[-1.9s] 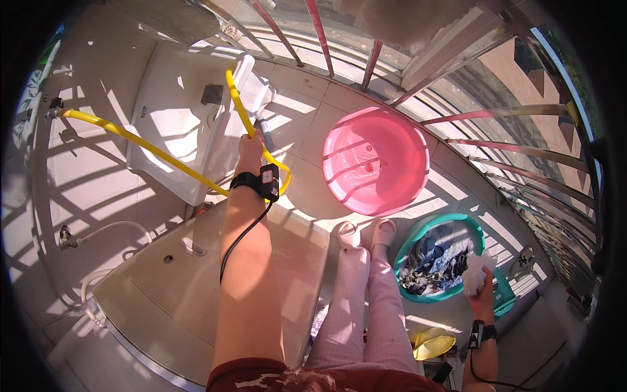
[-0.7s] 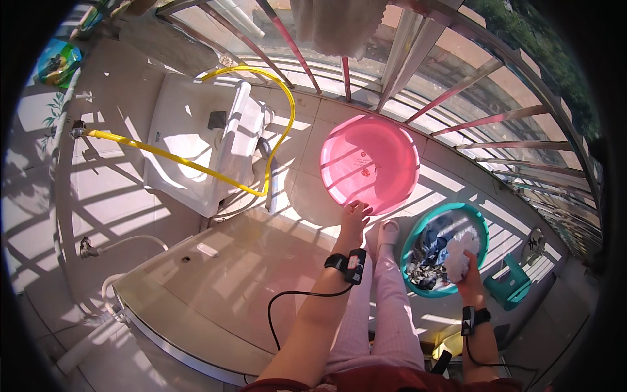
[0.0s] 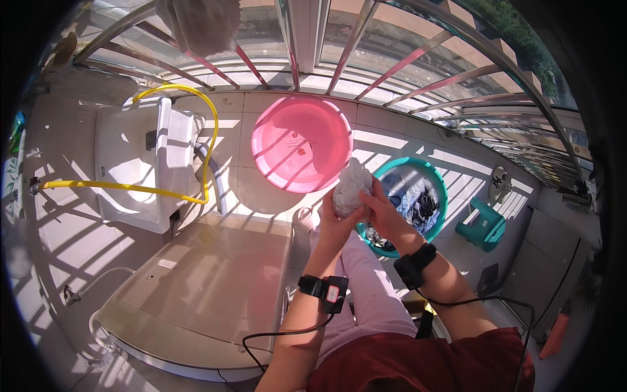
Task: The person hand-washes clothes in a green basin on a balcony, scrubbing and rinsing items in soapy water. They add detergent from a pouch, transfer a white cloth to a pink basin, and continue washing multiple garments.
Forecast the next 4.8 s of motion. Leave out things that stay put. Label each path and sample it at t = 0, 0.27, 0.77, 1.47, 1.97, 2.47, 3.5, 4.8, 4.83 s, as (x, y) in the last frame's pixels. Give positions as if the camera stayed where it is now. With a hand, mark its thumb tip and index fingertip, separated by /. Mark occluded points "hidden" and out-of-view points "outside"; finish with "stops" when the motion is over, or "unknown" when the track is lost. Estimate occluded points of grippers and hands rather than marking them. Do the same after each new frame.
white cloth: (352, 188) (342, 192) (332, 182) (315, 164) stops
purple detergent pouch: hidden hidden hidden (312, 309) (312, 309) (312, 309) (313, 307) (418, 390) (419, 391)
left hand: (362, 207)/(345, 186) (318, 190)/(319, 190) (312, 196)/(308, 194) (329, 275)/(327, 270) (335, 288)/(336, 283) (342, 329)/(341, 327) (320, 312)/(322, 313) outside outside
right hand: (363, 190)/(359, 174) (359, 187)/(361, 175) (344, 177)/(344, 173) (341, 166)/(341, 161) (415, 233)/(416, 235) (423, 230)/(427, 234) (434, 271)/(433, 265) outside/(436, 391) outside

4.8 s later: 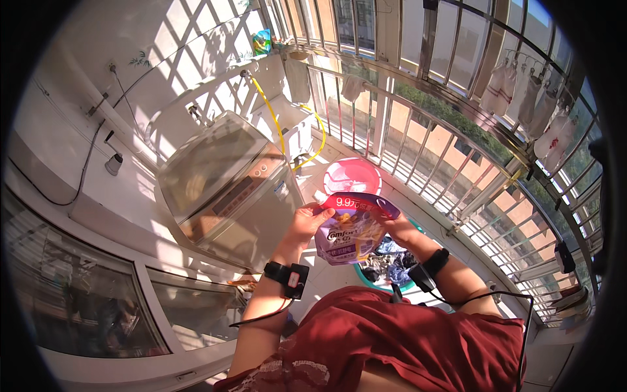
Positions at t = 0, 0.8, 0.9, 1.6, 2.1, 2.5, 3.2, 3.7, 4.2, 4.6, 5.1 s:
purple detergent pouch: (351, 229) (368, 220) (368, 215) (352, 209) (346, 207) (351, 209) (357, 216) (358, 201) (356, 171) (339, 160) (349, 155)
small white pouch cap: (319, 196) hidden hidden hidden hidden (365, 164) (364, 172) hidden hidden hidden hidden
left hand: (331, 210)/(334, 205) (370, 195)/(370, 189) (370, 192)/(373, 187) (356, 180)/(366, 178) (352, 178)/(356, 179) (353, 189)/(359, 186) (361, 194)/(364, 190) (350, 175)/(355, 168) (323, 138)/(325, 134) (307, 132)/(311, 130) (304, 160)/(305, 157)
right hand: (373, 216)/(368, 202) (366, 178)/(369, 178) (363, 174)/(369, 177) (357, 168)/(374, 173) (359, 171)/(365, 170) (359, 172)/(364, 167) (367, 181)/(368, 176) (396, 168)/(390, 166) (363, 207)/(372, 186) (356, 179)/(354, 177) (364, 162)/(366, 162)

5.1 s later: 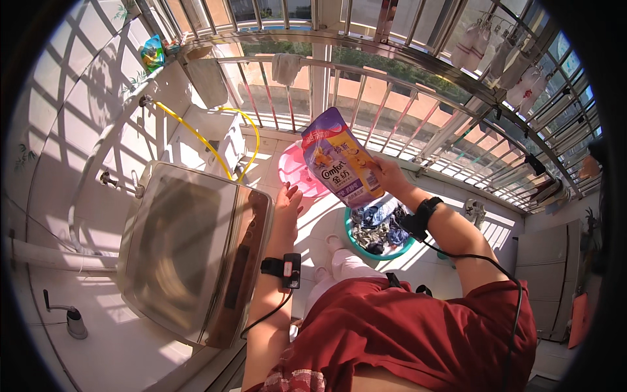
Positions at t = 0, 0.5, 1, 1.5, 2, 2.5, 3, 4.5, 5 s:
purple detergent pouch: (340, 160) (330, 142) (327, 139) (328, 139) (323, 140) (319, 137) (315, 125) (328, 112) (333, 106)
left hand: (299, 192)/(291, 184) (269, 248)/(269, 241) (272, 223)/(271, 218) (269, 196)/(271, 192) (266, 201)/(267, 196) (266, 202)/(267, 199) (266, 204)/(266, 202) (278, 128)/(280, 125) (290, 100)/(290, 102)
right hand: (368, 165)/(367, 163) (345, 137)/(346, 138) (337, 131)/(338, 133) (334, 129)/(335, 131) (330, 130)/(332, 132) (326, 126)/(327, 128) (322, 117)/(323, 118) (348, 112)/(349, 112) (357, 110)/(357, 111)

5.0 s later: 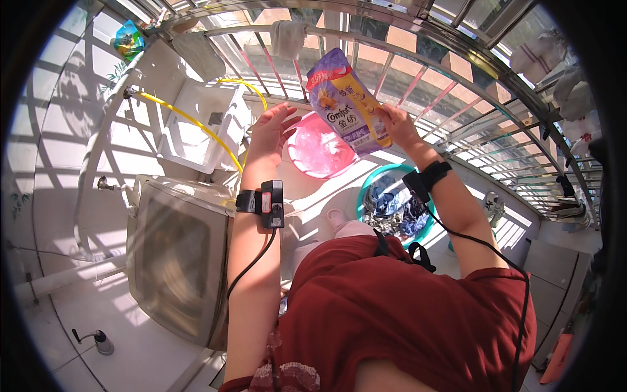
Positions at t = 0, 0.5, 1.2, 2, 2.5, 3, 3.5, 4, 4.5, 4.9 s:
purple detergent pouch: (347, 103) (347, 102) (348, 127) (348, 175) (342, 213) (358, 314) (353, 379) (358, 378) (376, 350) (380, 354)
small white pouch cap: hidden hidden (399, 126) (340, 129) (336, 174) (345, 282) (338, 361) (337, 364) (361, 327) (351, 328)
left hand: (284, 106)/(287, 104) (305, 78)/(312, 78) (338, 111)/(336, 106) (332, 150)/(337, 142) (331, 189)/(330, 181) (345, 288)/(342, 279) (341, 362)/(337, 357) (346, 364)/(342, 359) (369, 335)/(362, 333) (367, 344)/(364, 341)
right hand: (378, 112)/(379, 111) (380, 126)/(375, 119) (400, 114)/(395, 115) (343, 135)/(326, 116) (343, 174)/(321, 161) (346, 292)/(345, 278) (340, 365)/(339, 358) (342, 368)/(338, 359) (356, 331)/(367, 322) (364, 346)/(360, 339)

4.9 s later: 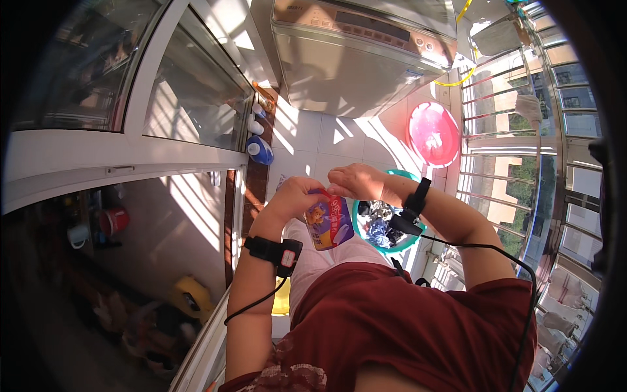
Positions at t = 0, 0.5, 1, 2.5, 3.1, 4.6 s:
purple detergent pouch: (325, 220) (311, 186) (291, 153) (278, 138) stops
small white pouch cap: (330, 172) (307, 163) (288, 135) hidden hidden hidden
left hand: (324, 198)/(325, 194) (296, 174)/(299, 172) (259, 210)/(257, 205) (275, 194)/(276, 189) (347, 219)/(351, 211) (361, 232)/(363, 222)
right hand: (332, 191)/(336, 185) (323, 193)/(329, 187) (292, 162)/(296, 166) (419, 274)/(414, 274) (373, 345)/(370, 343) (376, 371)/(374, 368)

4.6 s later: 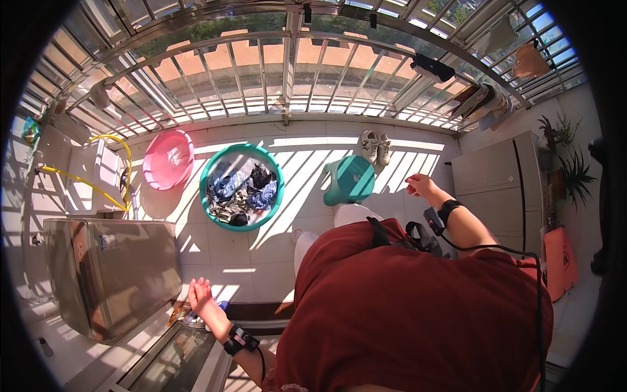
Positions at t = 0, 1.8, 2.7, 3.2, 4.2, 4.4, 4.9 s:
white sneaker with dark stripes: (369, 146) (369, 146) (369, 146) (369, 146) (375, 133) (373, 124) (370, 117)
left hand: (195, 285)/(193, 279) (261, 177)/(261, 175) (234, 176)/(231, 174) (264, 124)/(260, 120) (266, 130)/(260, 127) (271, 132)/(266, 130) (273, 137)/(267, 135)
right hand: (408, 179)/(405, 182) (347, 150)/(342, 149) (338, 130)/(339, 133) (382, 155)/(382, 154) (384, 128)/(383, 128) (382, 115)/(382, 115) (378, 106)/(376, 101)

